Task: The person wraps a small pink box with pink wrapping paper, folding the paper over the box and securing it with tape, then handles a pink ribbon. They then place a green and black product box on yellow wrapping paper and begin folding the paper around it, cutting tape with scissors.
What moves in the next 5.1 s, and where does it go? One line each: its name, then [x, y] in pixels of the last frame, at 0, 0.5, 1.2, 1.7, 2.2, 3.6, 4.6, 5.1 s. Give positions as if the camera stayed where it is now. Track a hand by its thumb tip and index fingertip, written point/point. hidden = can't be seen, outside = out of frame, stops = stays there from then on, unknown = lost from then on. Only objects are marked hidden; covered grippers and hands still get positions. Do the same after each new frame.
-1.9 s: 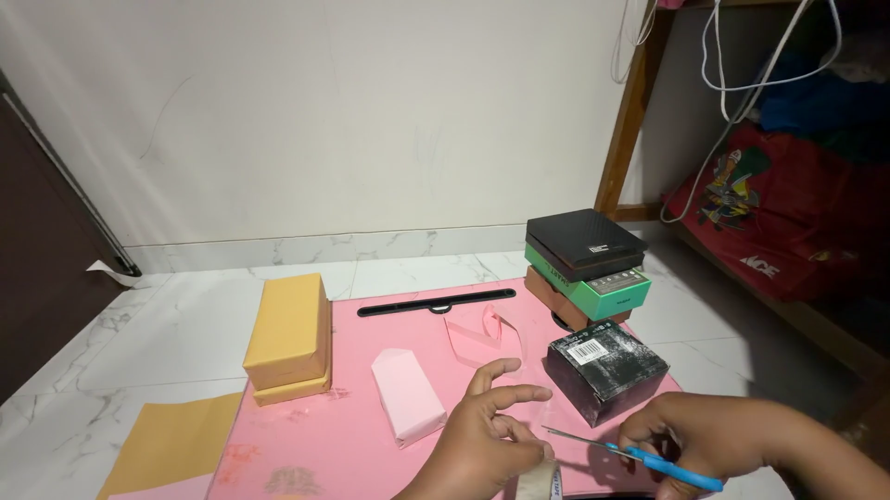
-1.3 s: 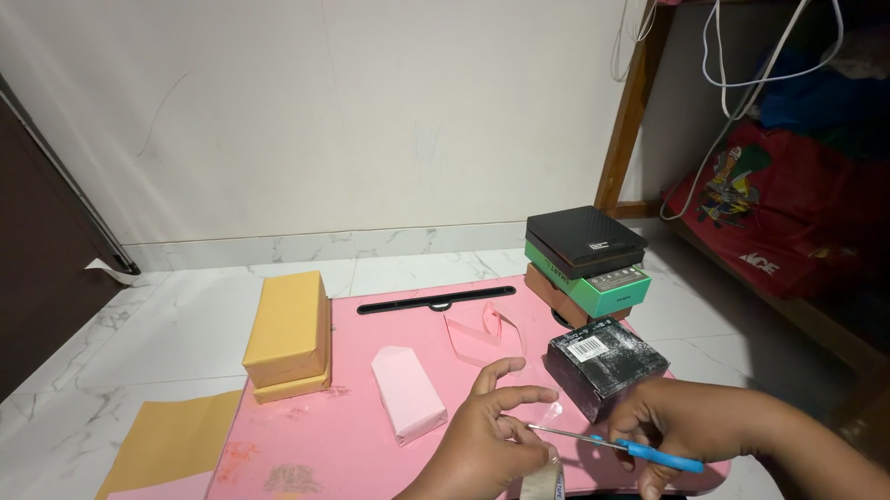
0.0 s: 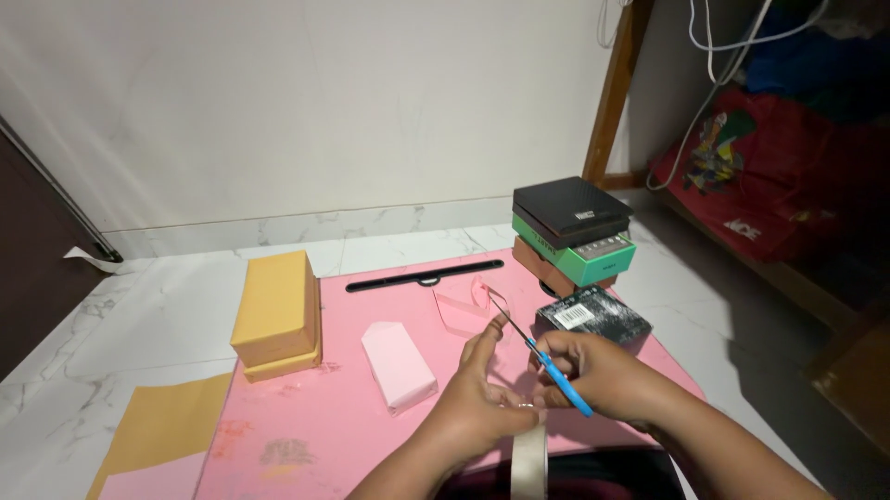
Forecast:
blue-handled scissors: [544, 360] [561, 358] [598, 309] [590, 320] [586, 318] [606, 343] stops
roll of tape: [528, 458] [547, 447] [560, 380] [565, 372] [560, 375] [524, 393] stops
piece of clear tape: hidden hidden hidden hidden hidden [439, 374] [373, 376] [347, 425]
left hand: [536, 417]/[504, 316] [559, 425]/[485, 330] [569, 379]/[493, 271] [584, 360]/[517, 267] [578, 366]/[513, 274] [406, 423]/[339, 319] [324, 414]/[287, 330] [329, 422]/[268, 337]
right hand: [538, 403]/[536, 377] [563, 391]/[567, 365] [594, 331]/[606, 315] [599, 330]/[615, 309] [596, 335]/[617, 299] [455, 358]/[448, 359] [390, 370]/[390, 375] [355, 430]/[369, 438]

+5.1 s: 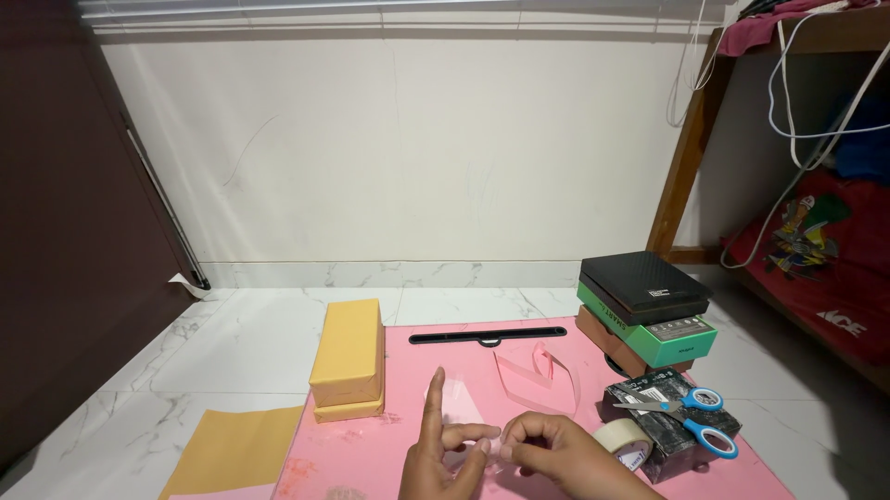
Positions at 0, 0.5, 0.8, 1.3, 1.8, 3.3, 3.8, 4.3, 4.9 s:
small box wrapped in pink paper: [458, 410] [458, 410] [458, 410] [458, 410] [458, 410] [400, 436] [425, 464] [422, 477] [432, 488]
piece of clear tape: [496, 447] [490, 466] hidden hidden hidden hidden hidden hidden hidden
left hand: [482, 443]/[433, 366] [477, 458]/[454, 383] [489, 470]/[487, 412] outside/[508, 425] outside/[478, 433] [384, 423]/[335, 352] [415, 466]/[374, 381] [419, 461]/[366, 383] [423, 468]/[368, 394]
right hand: [503, 453]/[512, 461] [508, 469]/[501, 469] [534, 450]/[516, 418] [532, 431]/[519, 441] [507, 462]/[501, 464] [420, 466]/[436, 405] [444, 452]/[468, 381] [438, 457]/[460, 394] [441, 462]/[461, 389]

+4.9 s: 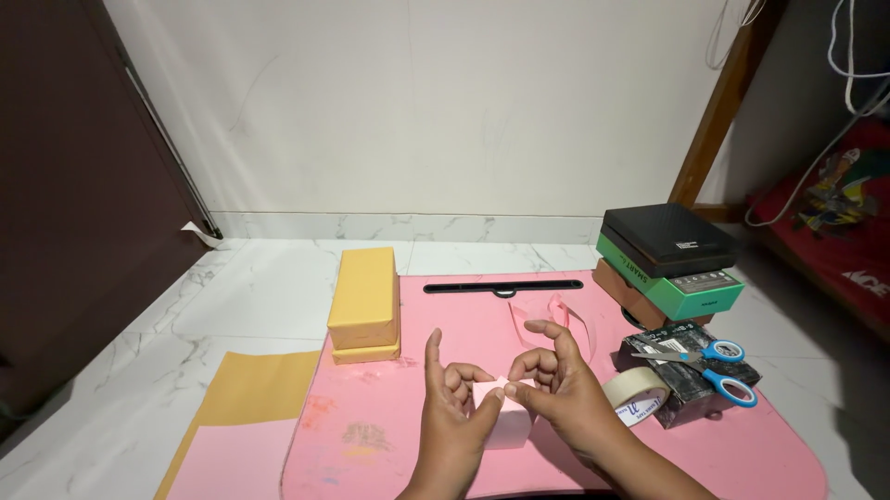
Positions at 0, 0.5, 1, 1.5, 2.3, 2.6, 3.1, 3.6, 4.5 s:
small box wrapped in pink paper: [505, 414] [504, 411] [504, 410] [489, 414] [482, 413] [483, 411] [485, 408] stops
piece of clear tape: hidden [533, 364] [511, 380] [485, 386] [480, 382] [484, 376] [488, 372] [492, 372] hidden
piece of clear tape: hidden hidden [451, 347] [442, 353] [438, 350] [439, 349] [435, 332] stops
left hand: [498, 396]/[437, 330] [490, 390]/[434, 334] [486, 386]/[452, 330] [471, 381]/[448, 334] [462, 374]/[445, 331] [461, 370]/[446, 331] [468, 373]/[445, 333] [470, 376]/[449, 334] [479, 379]/[450, 335]
right hand: [512, 392]/[526, 328] [532, 355]/[527, 358] [520, 371]/[538, 383] [493, 376]/[501, 378] [478, 379]/[490, 380] [475, 382]/[493, 376] [481, 382]/[504, 363] [483, 375]/[502, 364] [495, 377]/[504, 381]

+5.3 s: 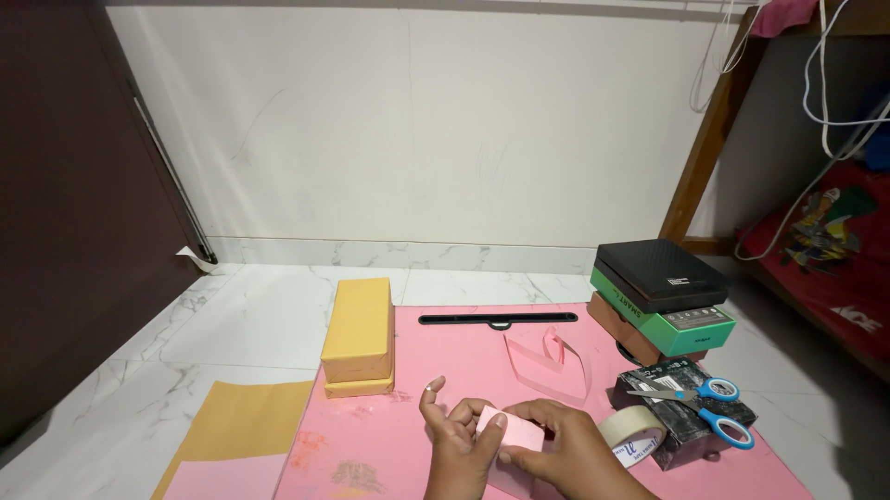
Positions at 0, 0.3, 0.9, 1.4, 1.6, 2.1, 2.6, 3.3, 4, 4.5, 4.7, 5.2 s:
small box wrapped in pink paper: [510, 449] [526, 457] [518, 458] [514, 463] [523, 470] [518, 462] [526, 447] [522, 455] [567, 443] stops
piece of clear tape: [437, 383] [440, 377] [468, 375] hidden hidden hidden hidden hidden [525, 412] [583, 424] [585, 419] [590, 392]
left hand: [499, 418]/[444, 378] [509, 438]/[447, 374] [508, 457]/[455, 359] [507, 453]/[447, 356] [511, 456]/[450, 353] [491, 408]/[418, 362] [476, 407]/[420, 355] [468, 440]/[425, 363] [527, 439]/[536, 394] [569, 456]/[579, 412] [576, 445]/[579, 406] [580, 375]/[573, 344]
right hand: [507, 459]/[503, 418] [516, 461]/[515, 436] [520, 463]/[515, 426] [518, 465]/[519, 442] [522, 468]/[524, 443] [532, 475]/[530, 406] [541, 468]/[517, 454] [514, 481]/[513, 419] [559, 440]/[568, 364] [605, 429]/[588, 424] [602, 429]/[605, 440] [605, 399]/[613, 407]

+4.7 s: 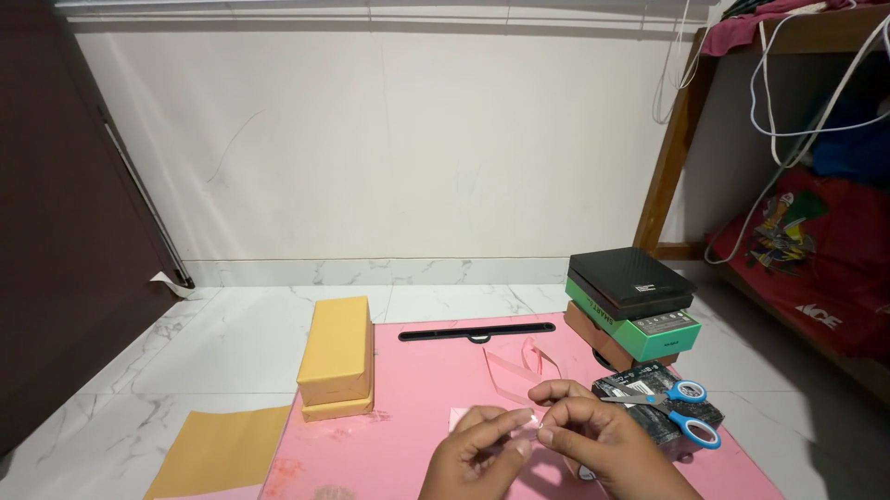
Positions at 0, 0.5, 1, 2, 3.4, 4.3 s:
blue-handled scissors: [669, 406] [669, 406] [678, 407] [697, 409] [560, 452] [560, 454]
piece of clear tape: [531, 425] [533, 398] [536, 371] [538, 377] stops
left hand: [523, 451]/[528, 412] [520, 381]/[519, 352] [527, 376]/[524, 352] [537, 372]/[529, 354] [524, 389]/[516, 368] [525, 394]/[517, 372]
right hand: [545, 433]/[548, 444] [548, 404]/[556, 412] [552, 381]/[560, 384] [735, 437]/[729, 419] [556, 484]/[553, 458] [556, 469]/[548, 460]

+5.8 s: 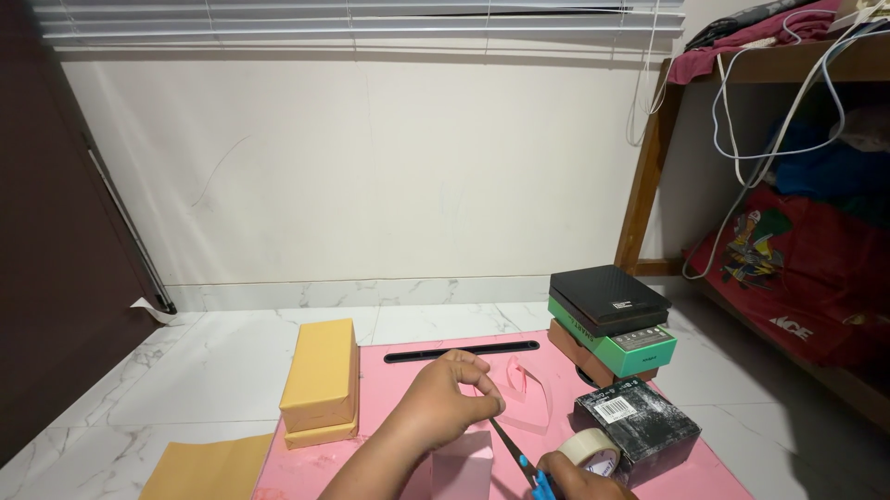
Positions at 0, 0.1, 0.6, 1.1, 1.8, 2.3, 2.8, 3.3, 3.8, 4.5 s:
blue-handled scissors: [527, 467] [527, 466] [643, 408] [640, 423] [640, 445] [641, 469] stops
small box wrapped in pink paper: [463, 465] [463, 465] [463, 465] [463, 465] [463, 465] [463, 465] [470, 483] stops
piece of clear tape: hidden hidden hidden [461, 364] [463, 415] [471, 441] [478, 464] [473, 467] [469, 470] hidden
left hand: [497, 409]/[490, 410] [502, 400]/[494, 403] [461, 356]/[482, 363] [452, 392]/[483, 394] [425, 402]/[459, 414] outside/[435, 426] outside/[440, 477] outside/[438, 478] outside/[435, 482] outside/[447, 489]
right hand: [539, 494]/[545, 463] [538, 499]/[545, 468] [663, 436]/[667, 422] [651, 446]/[658, 433] [466, 424]/[465, 405] [485, 439]/[496, 444] [491, 457]/[488, 468] [487, 460]/[488, 466] [483, 470]/[496, 476] [474, 473]/[481, 476]

